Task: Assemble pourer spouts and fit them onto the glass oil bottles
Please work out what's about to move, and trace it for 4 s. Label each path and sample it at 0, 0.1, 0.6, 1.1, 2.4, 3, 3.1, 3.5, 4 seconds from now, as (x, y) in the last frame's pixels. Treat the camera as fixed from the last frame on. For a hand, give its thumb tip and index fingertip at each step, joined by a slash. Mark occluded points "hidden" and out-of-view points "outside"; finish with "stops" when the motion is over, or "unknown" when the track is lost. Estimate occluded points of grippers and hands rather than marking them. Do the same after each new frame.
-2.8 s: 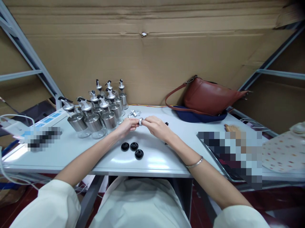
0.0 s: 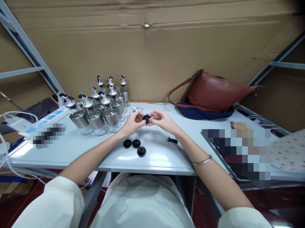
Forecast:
left hand: (148, 122)/(144, 118) (148, 122)/(143, 119) (146, 124)/(143, 120) (147, 121)/(147, 116) (149, 124)/(150, 117) (149, 125)/(148, 118) (148, 125)/(147, 118) (146, 125)/(150, 121) (148, 124)/(148, 115)
right hand: (147, 121)/(149, 118) (147, 122)/(150, 119) (146, 124)/(150, 120) (147, 120)/(151, 117) (148, 123)/(151, 122) (149, 121)/(150, 121) (151, 119)/(151, 119) (153, 113)/(150, 112) (153, 114)/(152, 114)

